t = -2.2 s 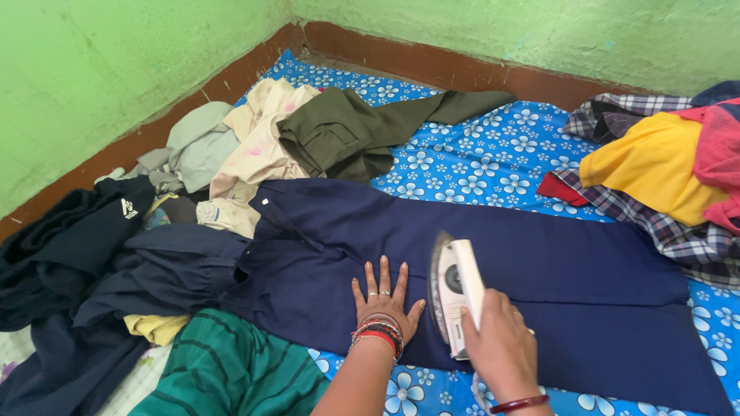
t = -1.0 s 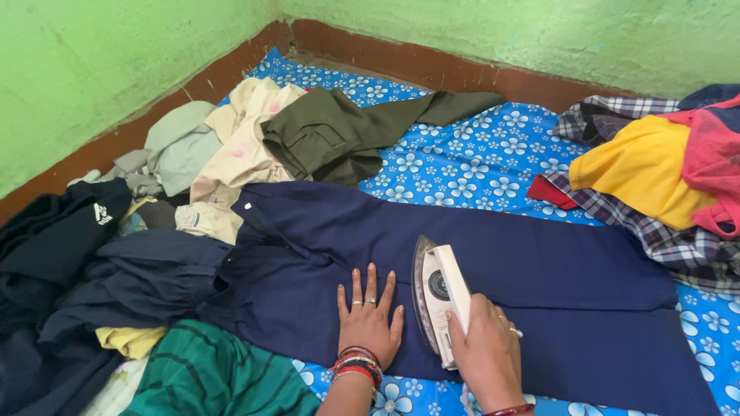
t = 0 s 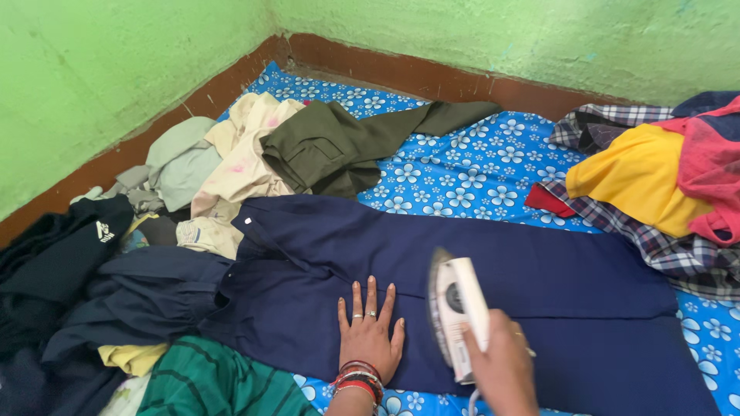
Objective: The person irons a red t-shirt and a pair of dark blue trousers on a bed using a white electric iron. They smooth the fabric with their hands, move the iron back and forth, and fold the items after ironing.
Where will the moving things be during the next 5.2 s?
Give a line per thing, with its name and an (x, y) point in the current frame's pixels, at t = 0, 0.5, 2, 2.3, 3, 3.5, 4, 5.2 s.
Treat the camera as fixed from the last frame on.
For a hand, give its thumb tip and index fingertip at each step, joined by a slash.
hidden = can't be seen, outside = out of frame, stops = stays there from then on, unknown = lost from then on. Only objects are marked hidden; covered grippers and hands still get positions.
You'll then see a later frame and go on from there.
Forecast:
white electric iron: (457, 310) (482, 295) (521, 293) (569, 302) (437, 305) (561, 298) (429, 304) (516, 257)
right hand: (467, 327)/(486, 325) (495, 308)/(513, 312) (534, 304)/(552, 306) (573, 309)/(597, 322) (453, 316)/(469, 308) (561, 305)/(585, 317) (444, 317)/(459, 308) (527, 265)/(546, 266)

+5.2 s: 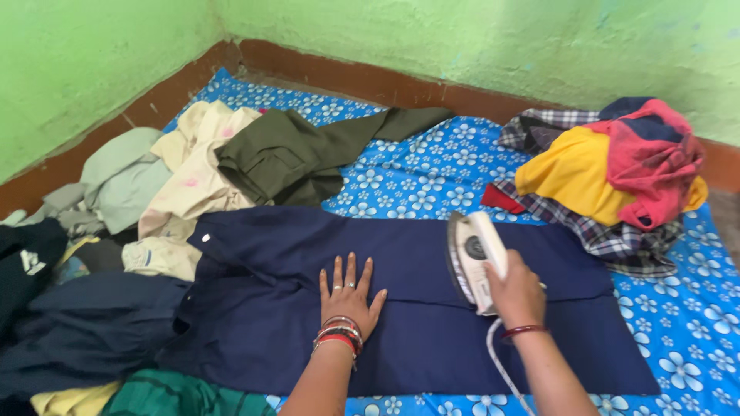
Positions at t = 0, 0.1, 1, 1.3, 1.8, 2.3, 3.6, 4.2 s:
white electric iron: (476, 259) (511, 261) (584, 369) (580, 360) (572, 352) (583, 347) (679, 350) (694, 358)
dark blue trousers: (407, 300) (407, 300) (407, 300) (407, 300) (407, 306) (413, 304) (382, 311) (395, 317)
left hand: (384, 291)/(369, 258) (384, 293)/(369, 260) outside/(348, 357) outside/(341, 382) outside/(336, 395) (392, 396)/(352, 354) (529, 367)/(495, 333) (560, 371)/(545, 340)
right hand: (487, 266)/(504, 265) (519, 268)/(538, 267) (589, 382)/(618, 382) (586, 370)/(616, 368) (577, 362)/(605, 360) (592, 357)/(598, 362) (710, 349)/(697, 350) (725, 358)/(712, 359)

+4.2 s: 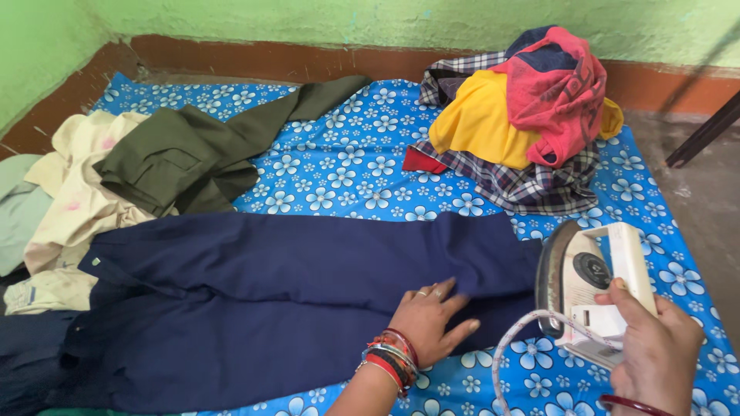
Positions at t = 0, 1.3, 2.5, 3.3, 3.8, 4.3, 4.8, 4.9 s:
white electric iron: (594, 288) (553, 281) (406, 290) (476, 285) (356, 303) (394, 289) (500, 290) (489, 294)
left hand: (471, 326)/(461, 297) (318, 317)/(303, 317) (298, 304)/(296, 317) (295, 303)/(293, 318) (294, 304)/(294, 317) (360, 282)/(336, 251) (362, 332)/(317, 259) (361, 333)/(316, 259)
right hand: (619, 283)/(612, 286) (559, 285)/(565, 285) (430, 289)/(448, 280) (489, 285)/(509, 284) (399, 302)/(411, 293) (426, 289)/(441, 283) (511, 303)/(532, 300) (501, 305)/(521, 303)

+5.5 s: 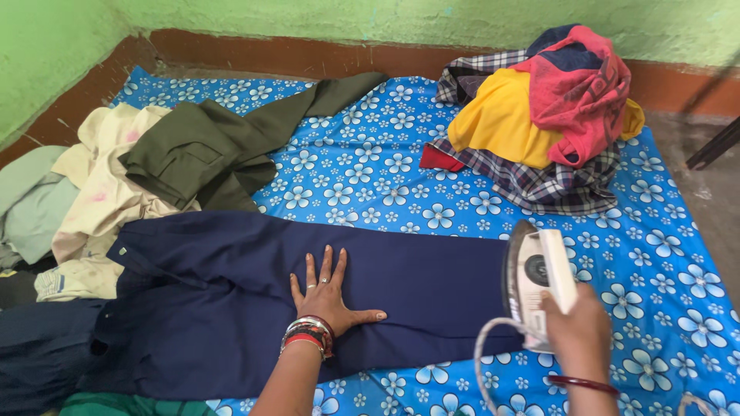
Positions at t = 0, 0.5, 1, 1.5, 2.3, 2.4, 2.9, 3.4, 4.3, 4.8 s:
white electric iron: (539, 283) (658, 332) (661, 345) stops
dark blue trousers: (358, 295) (358, 295) (358, 295) (358, 295) (324, 312) (327, 312) (299, 290) (329, 316) (327, 337) (337, 338)
left hand: (386, 322)/(341, 251) (385, 320)/(341, 250) (353, 284)/(331, 243) (249, 252)/(260, 214) (224, 252)/(235, 239) (216, 250)/(226, 240) (166, 244)/(164, 209) (250, 380)/(233, 335) (175, 299)/(146, 278) (195, 296)/(183, 270)
right hand: (539, 298)/(562, 294) (660, 336)/(682, 349) (541, 285)/(556, 267) (500, 288)/(511, 252) (500, 281)/(518, 241) (505, 273)/(523, 238) (569, 196)/(578, 188) (540, 288)/(539, 268) (540, 210)/(546, 207) (522, 218)/(528, 213)

